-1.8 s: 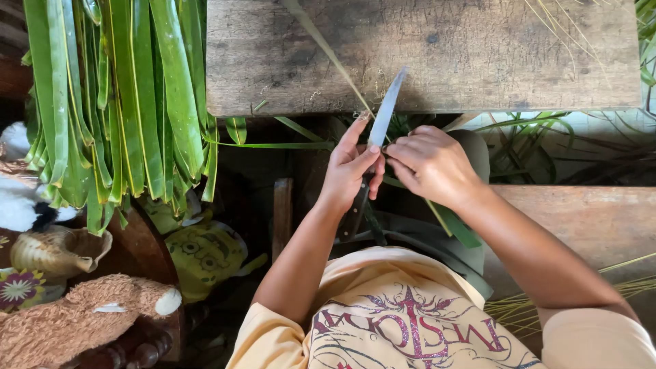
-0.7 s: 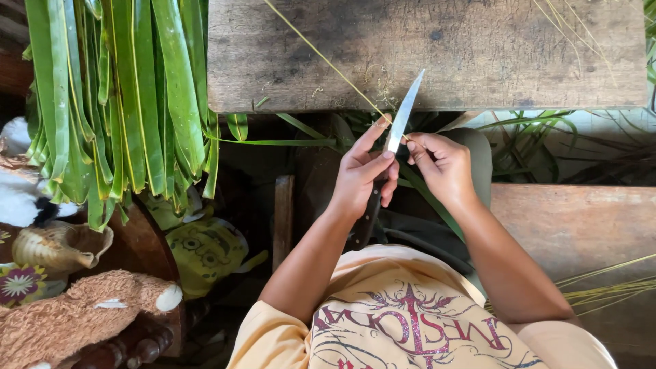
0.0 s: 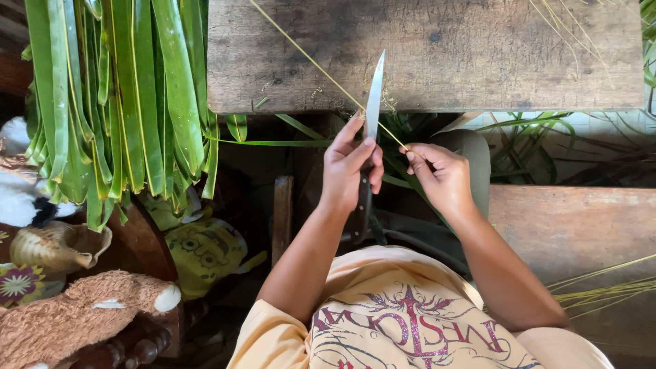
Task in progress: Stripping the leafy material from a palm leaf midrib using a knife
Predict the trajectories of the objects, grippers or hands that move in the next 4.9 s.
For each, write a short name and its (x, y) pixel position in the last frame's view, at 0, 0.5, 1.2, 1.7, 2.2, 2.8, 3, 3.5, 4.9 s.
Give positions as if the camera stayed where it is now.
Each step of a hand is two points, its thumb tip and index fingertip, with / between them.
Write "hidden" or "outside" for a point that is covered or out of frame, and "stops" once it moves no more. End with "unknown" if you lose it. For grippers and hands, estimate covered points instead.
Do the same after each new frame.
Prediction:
black-handled knife: (370, 147) (386, 157) (361, 142) (395, 167) (379, 152) (367, 147) (377, 152) (386, 158) (394, 169)
thin palm leaf midrib: (354, 100) (365, 103) (353, 106) (373, 109) (371, 113) (377, 125) (387, 130) (402, 138) (405, 138)
left hand: (371, 141)/(365, 111) (388, 152)/(384, 121) (362, 137)/(353, 110) (398, 158)/(392, 123) (382, 147)/(374, 115) (370, 141)/(360, 111) (379, 147)/(368, 117) (388, 152)/(383, 119) (398, 161)/(392, 126)

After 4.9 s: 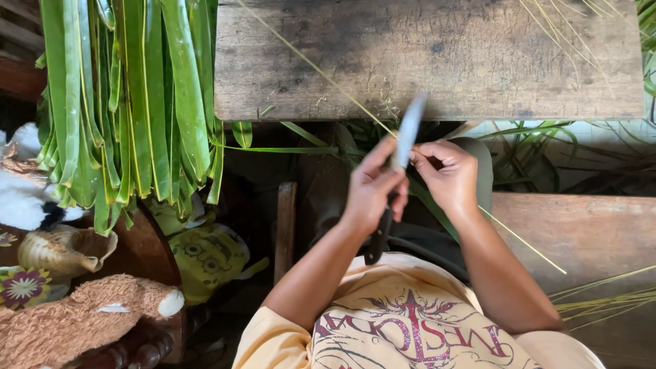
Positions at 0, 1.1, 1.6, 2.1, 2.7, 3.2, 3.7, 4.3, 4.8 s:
black-handled knife: (398, 176) (377, 163) (401, 180) (404, 183) (399, 179) (389, 172) (369, 157) (384, 169) (401, 177)
left hand: (401, 168)/(396, 134) (381, 157)/(374, 125) (406, 176)/(401, 140) (409, 178)/(405, 143) (403, 171)/(400, 135) (393, 163)/(391, 133) (371, 148)/(363, 120) (388, 161)/(383, 128) (406, 172)/(402, 136)

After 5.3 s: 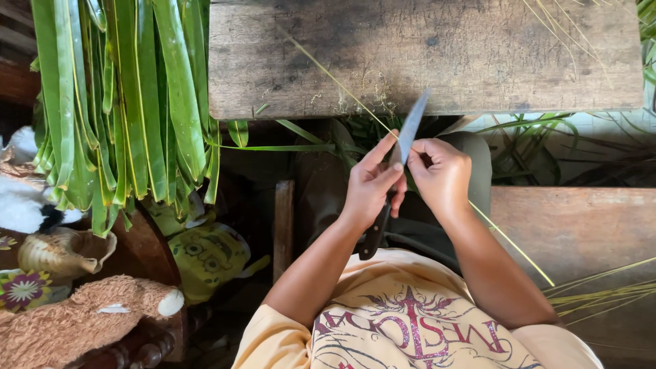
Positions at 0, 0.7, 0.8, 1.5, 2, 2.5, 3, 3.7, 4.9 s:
black-handled knife: (395, 173) (387, 165) (367, 155) (386, 166) (385, 162) (369, 153) (396, 169) (391, 162) (378, 153)
thin palm leaf midrib: (409, 147) (406, 148) (406, 152) (388, 133) (388, 131) (393, 144) (399, 138) (400, 145) (394, 143)
left hand: (401, 168)/(395, 131) (389, 160)/(387, 128) (369, 147)/(363, 117) (388, 158)/(383, 126) (387, 157)/(382, 124) (371, 147)/(364, 115) (401, 166)/(401, 141) (393, 158)/(390, 126) (379, 148)/(377, 121)
right hand: (413, 149)/(409, 152) (411, 152)/(409, 155) (411, 156)/(409, 157) (408, 144)/(402, 150) (408, 147)/(401, 148) (404, 152)/(397, 151) (411, 147)/(403, 150) (406, 153)/(399, 152) (400, 151)/(395, 147)

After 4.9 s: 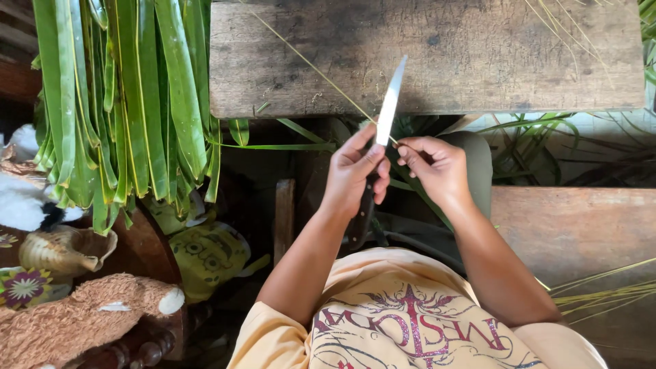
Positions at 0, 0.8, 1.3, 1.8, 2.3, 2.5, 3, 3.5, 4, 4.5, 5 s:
black-handled knife: (378, 152) (374, 153) (364, 148) (392, 164) (389, 159) (386, 157) (371, 152) (376, 154) (370, 150) (361, 146) (390, 164)
thin palm leaf midrib: (395, 141) (399, 147) (401, 147) (408, 147) (407, 145) (405, 146) (402, 148) (402, 149) (401, 148) (398, 148) (405, 147)
left hand: (380, 147)/(378, 120) (375, 147)/(371, 123) (366, 142)/(360, 116) (393, 156)/(392, 129) (391, 153)/(390, 124) (390, 151)/(388, 124) (373, 146)/(372, 120) (376, 148)/(373, 122) (371, 144)/(366, 120) (363, 140)/(356, 114) (392, 157)/(390, 128)

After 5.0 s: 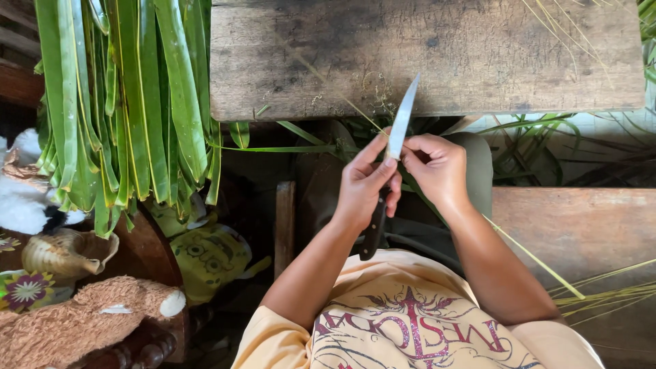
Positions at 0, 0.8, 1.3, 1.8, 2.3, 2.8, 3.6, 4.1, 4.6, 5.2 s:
black-handled knife: (391, 166) (385, 164) (369, 152) (377, 153) (362, 143) (381, 161) (396, 169) (383, 161) (363, 147) (381, 163)
thin palm leaf midrib: (405, 149) (401, 150) (393, 150) (394, 138) (397, 145) (400, 143) (412, 145) (401, 145) stops
left hand: (392, 159)/(390, 130) (386, 158)/(384, 132) (369, 145)/(362, 120) (379, 144)/(372, 118) (363, 136)/(357, 109) (385, 152)/(369, 118) (400, 163)/(397, 129) (384, 154)/(381, 124) (365, 140)/(357, 113) (383, 155)/(378, 125)

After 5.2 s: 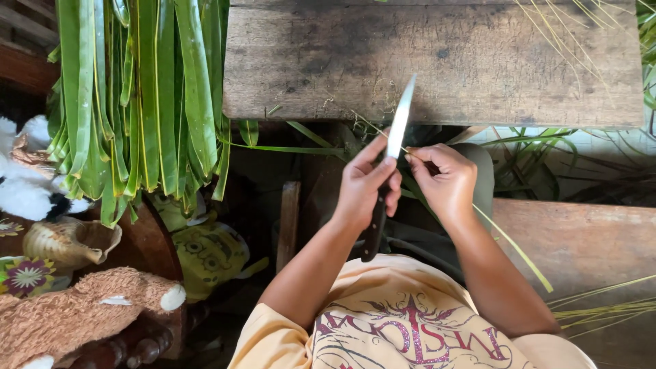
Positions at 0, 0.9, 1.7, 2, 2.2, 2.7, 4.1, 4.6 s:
black-handled knife: (390, 167) (398, 171) (376, 157) (391, 165) (393, 169) (379, 158) (374, 162) (382, 161)
thin palm leaf midrib: (408, 153) (414, 153) (402, 151) (391, 133) (400, 142) (397, 147) stops
left hand: (393, 159)/(388, 131) (402, 165)/(399, 137) (377, 150)/(369, 122) (394, 158)/(388, 128) (398, 162)/(393, 130) (382, 152)/(377, 123) (376, 158)/(369, 129) (383, 157)/(378, 129)
right hand: (410, 155)/(409, 155) (413, 153)/(413, 157) (407, 157)/(404, 154) (401, 146)/(397, 143) (406, 148)/(402, 146) (403, 152)/(400, 151) stops

